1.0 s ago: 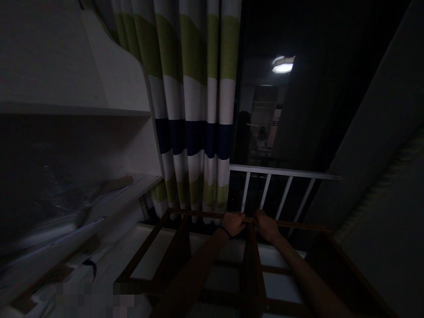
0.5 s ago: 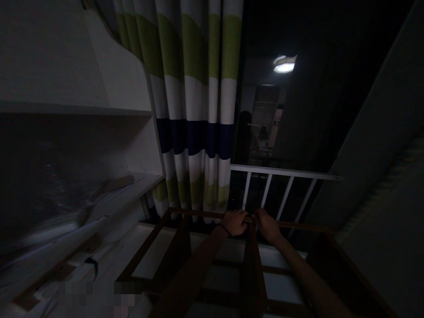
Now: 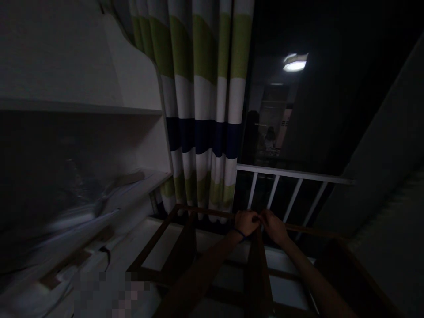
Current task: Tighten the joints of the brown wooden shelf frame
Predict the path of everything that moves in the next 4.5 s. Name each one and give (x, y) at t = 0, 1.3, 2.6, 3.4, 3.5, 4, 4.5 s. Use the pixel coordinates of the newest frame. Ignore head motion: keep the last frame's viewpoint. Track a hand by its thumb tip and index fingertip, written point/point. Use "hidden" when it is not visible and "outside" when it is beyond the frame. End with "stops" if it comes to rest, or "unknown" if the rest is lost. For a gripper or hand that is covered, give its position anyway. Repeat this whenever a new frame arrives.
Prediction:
right hand: (261, 216)/(262, 218) (262, 220)/(261, 219) (266, 218)/(259, 218) (266, 220)/(257, 218) (264, 218)/(257, 218) (262, 214)/(256, 214) (273, 215)/(266, 214)

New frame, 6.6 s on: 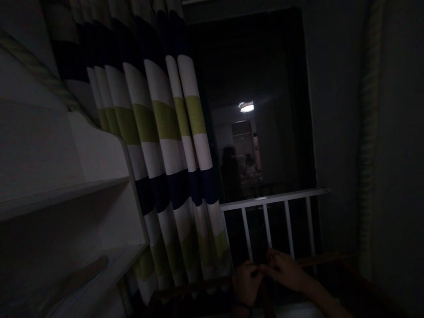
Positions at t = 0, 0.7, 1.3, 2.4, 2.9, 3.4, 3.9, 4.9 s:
small metal hex key: (262, 266) (258, 258) (253, 261) hidden hidden hidden (267, 254) (260, 263)
left hand: (261, 270)/(263, 275) (260, 269)/(265, 272) (260, 269)/(263, 272) (260, 268)/(261, 269) (256, 267)/(259, 263) (260, 275)/(263, 272) (258, 270)/(264, 273) (257, 270)/(260, 273)
right hand: (262, 265)/(271, 277) (262, 261)/(255, 259) (259, 266)/(252, 259) (269, 265)/(264, 262) unknown

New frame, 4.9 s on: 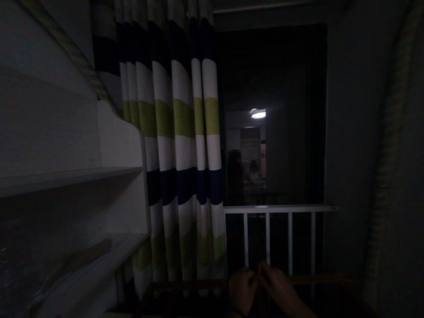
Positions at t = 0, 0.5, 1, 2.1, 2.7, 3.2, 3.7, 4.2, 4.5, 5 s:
left hand: (255, 278)/(258, 281) (252, 281)/(255, 277) (253, 281)/(256, 278) outside outside outside outside outside outside outside

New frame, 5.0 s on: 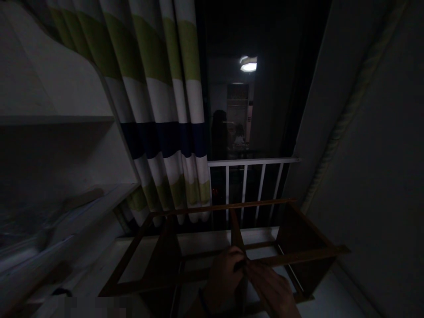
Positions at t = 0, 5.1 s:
left hand: (239, 268)/(249, 268) (255, 285)/(256, 277)

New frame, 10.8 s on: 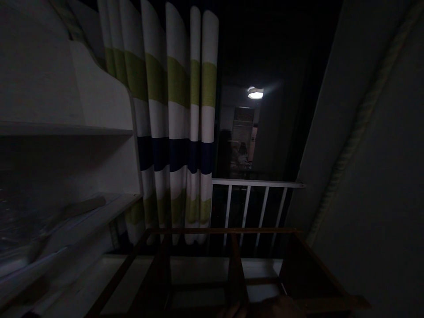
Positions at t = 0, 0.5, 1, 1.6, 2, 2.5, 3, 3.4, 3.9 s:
small metal hex key: hidden hidden (250, 297) outside outside (253, 312) (255, 303) outside (236, 313)

